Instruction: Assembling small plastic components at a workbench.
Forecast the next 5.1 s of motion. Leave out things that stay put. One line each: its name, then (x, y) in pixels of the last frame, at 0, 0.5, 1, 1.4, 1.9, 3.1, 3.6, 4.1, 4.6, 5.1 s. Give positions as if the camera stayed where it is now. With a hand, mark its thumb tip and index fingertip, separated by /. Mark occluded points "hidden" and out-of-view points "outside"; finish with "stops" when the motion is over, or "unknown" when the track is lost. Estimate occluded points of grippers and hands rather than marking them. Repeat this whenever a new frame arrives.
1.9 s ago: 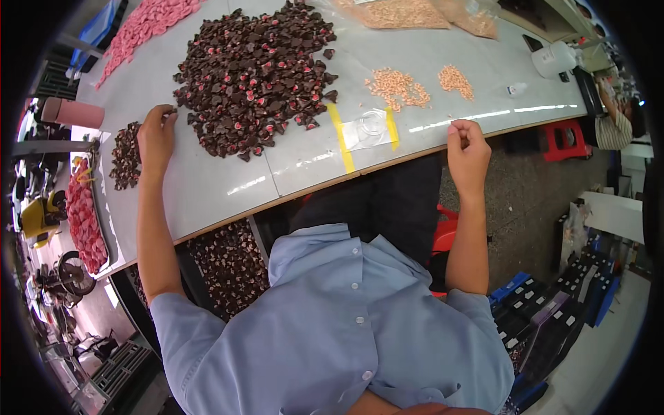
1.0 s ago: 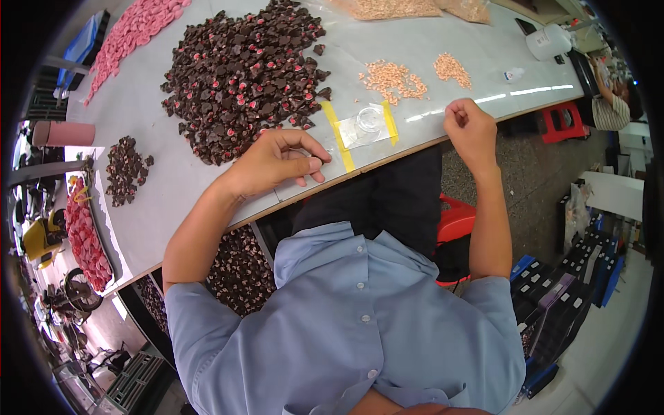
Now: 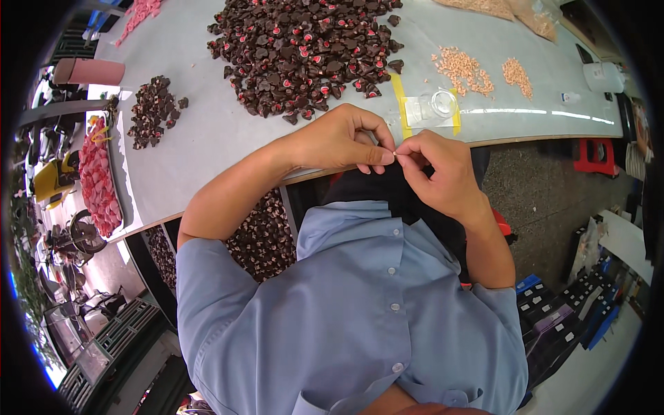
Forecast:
dark brown plastic toy body: hidden hidden hidden hidden hidden (401, 133) (396, 134) (392, 134) (391, 144) (393, 140)
tiny peach plastic part: (395, 154) (395, 156) (395, 155) (395, 161) (438, 136) (458, 99) (402, 137) (400, 139) stops
left hand: (391, 158)/(391, 154) (393, 160)/(391, 157) (393, 160)/(391, 158) (393, 164)/(389, 163) (392, 163)/(395, 156) (395, 134)/(404, 129) (392, 135)/(401, 130) stops
right hand: (406, 154)/(409, 151) (404, 157)/(408, 156) (407, 156)/(408, 155) (405, 162)/(408, 159) (449, 139)/(451, 135) (472, 101)/(473, 99) (414, 136)/(417, 135) (410, 136)/(414, 135) (408, 140)/(419, 137) (410, 143)/(412, 144)

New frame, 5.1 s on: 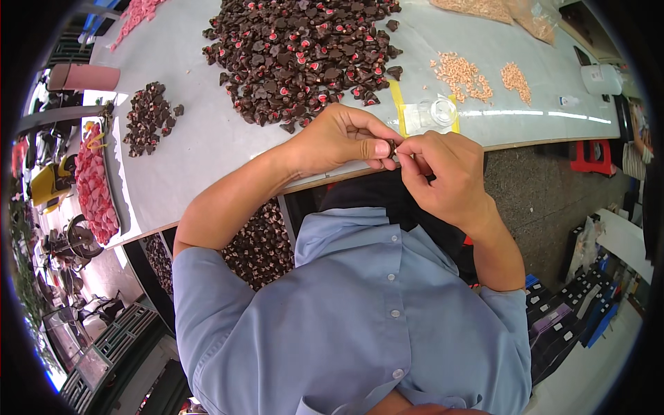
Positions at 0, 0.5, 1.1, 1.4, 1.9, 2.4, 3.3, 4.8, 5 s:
dark brown plastic toy body: (391, 148) (395, 156) (402, 149) (402, 147) (398, 142) (400, 143) (388, 154) (380, 164) hidden
tiny peach plastic part: (395, 151) (403, 156) (457, 112) (448, 120) (432, 134) (403, 140) (392, 150) hidden hidden
right hand: (409, 152)/(411, 154) (418, 153)/(420, 156) (471, 112)/(470, 110) (470, 112)/(471, 111) (448, 127)/(448, 128) (417, 141)/(417, 139) (420, 127)/(432, 126) (397, 151)/(401, 150) (406, 149)/(408, 147)

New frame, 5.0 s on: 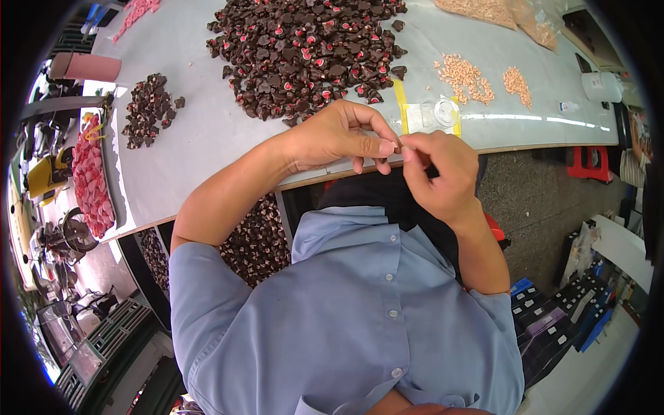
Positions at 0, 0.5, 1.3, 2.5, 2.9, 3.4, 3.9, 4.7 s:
tiny peach plastic part: (398, 146) (395, 156) (422, 145) (449, 124) (404, 145) (399, 143) (395, 142) (389, 140)
left hand: (393, 148)/(393, 149) (394, 161)/(390, 156) (399, 157)/(396, 152) (395, 142)/(401, 137) (393, 140)/(399, 136) (394, 141)/(399, 135) (393, 143)/(397, 137) (384, 144)/(390, 137)
right hand: (409, 147)/(410, 146) (407, 156)/(410, 154) (435, 147)/(435, 145) (459, 123)/(459, 123) (418, 144)/(418, 143) (412, 141)/(414, 139) (407, 139)/(416, 137) (394, 149)/(415, 157)

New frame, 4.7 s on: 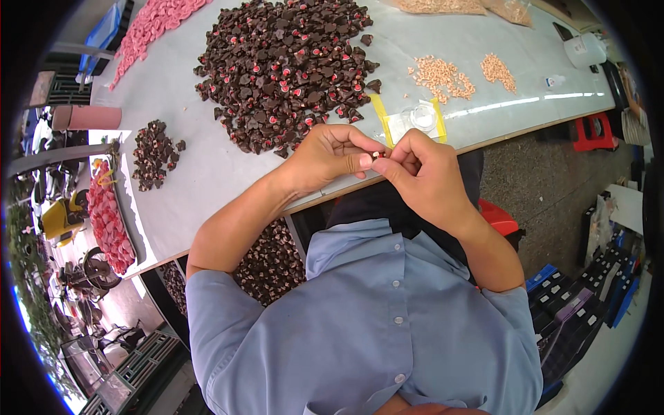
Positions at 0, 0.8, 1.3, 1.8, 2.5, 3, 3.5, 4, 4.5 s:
dark brown plastic toy body: (378, 158) (357, 142) (366, 150) (371, 153) hidden hidden hidden hidden hidden
dark brown plastic toy body: hidden hidden hidden hidden hidden hidden (217, 116) (277, 135) (362, 168)
tiny peach plastic part: (376, 155) (351, 144) (362, 154) (367, 155) hidden hidden hidden hidden hidden
left hand: (372, 158)/(377, 151) (349, 150)/(350, 126) (362, 163)/(363, 139) (365, 161)/(367, 139) (173, 134)/(159, 125) (221, 116)/(219, 103) (227, 117)/(215, 116) (248, 138)/(246, 124) (360, 176)/(368, 163)
right hand: (381, 163)/(402, 166) (482, 155)/(475, 166) (385, 165)/(389, 154) (383, 160)/(388, 150) (470, 131)/(467, 119) (470, 135)/(467, 125) (467, 122)/(465, 115) (481, 105)/(480, 99) (477, 111)/(475, 112)

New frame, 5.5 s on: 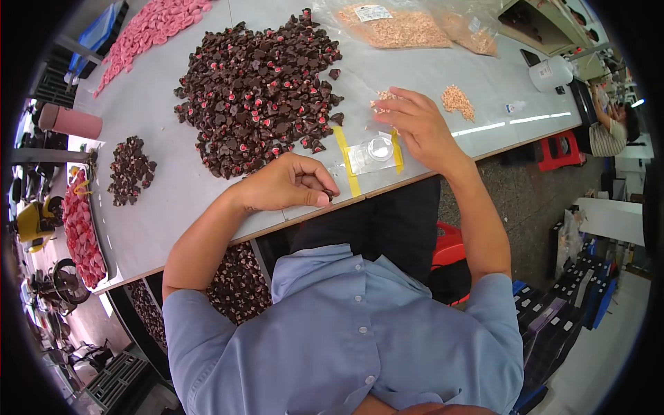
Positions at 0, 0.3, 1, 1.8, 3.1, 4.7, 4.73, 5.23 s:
dark brown plastic toy body: (329, 195) (329, 195) (329, 193) (330, 194) hidden (345, 191) (345, 191) (342, 178)
tiny peach plastic part: hidden hidden hidden (421, 142) (341, 192) (397, 149) (397, 150) (388, 160)
left hand: (327, 203)/(335, 192) (326, 201)/(335, 191) (326, 200)/(335, 190) (329, 200)/(335, 189) (338, 197)/(340, 195) (341, 196)/(350, 187) (340, 195)/(349, 187) (338, 180)/(347, 172)
right hand: (406, 124)/(382, 116) (402, 122)/(384, 121) (401, 122)/(396, 114) (430, 142)/(430, 138) (353, 192)/(353, 184) (406, 146)/(409, 147) (406, 146)/(409, 147) (398, 157)/(397, 157)

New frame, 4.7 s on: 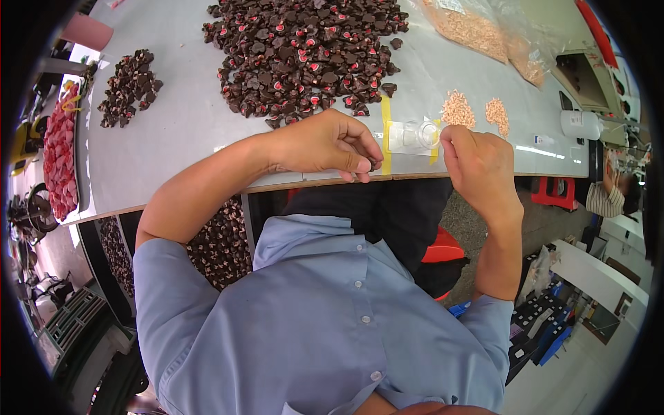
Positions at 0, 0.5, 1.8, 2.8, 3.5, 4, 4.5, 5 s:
dark brown plastic toy body: (373, 165) (375, 150) (369, 150) (358, 155) (354, 153) (360, 155) (364, 178) hidden
tiny peach plastic part: (439, 140) (432, 147) (377, 151) (362, 154) (356, 155) (361, 158) hidden hidden
left hand: (370, 168)/(378, 161) (373, 151)/(380, 146) (368, 151)/(377, 144) (358, 157)/(362, 149) (352, 154)/(359, 144) (356, 155)/(364, 149) (369, 168)/(368, 169) (367, 174)/(365, 168)
right hand: (449, 139)/(453, 141) (441, 147)/(443, 148) (387, 170)/(379, 147) (501, 154)/(497, 129) (488, 140)/(487, 130) (487, 131)/(490, 129) (375, 168)/(381, 165) (387, 173)/(393, 166)

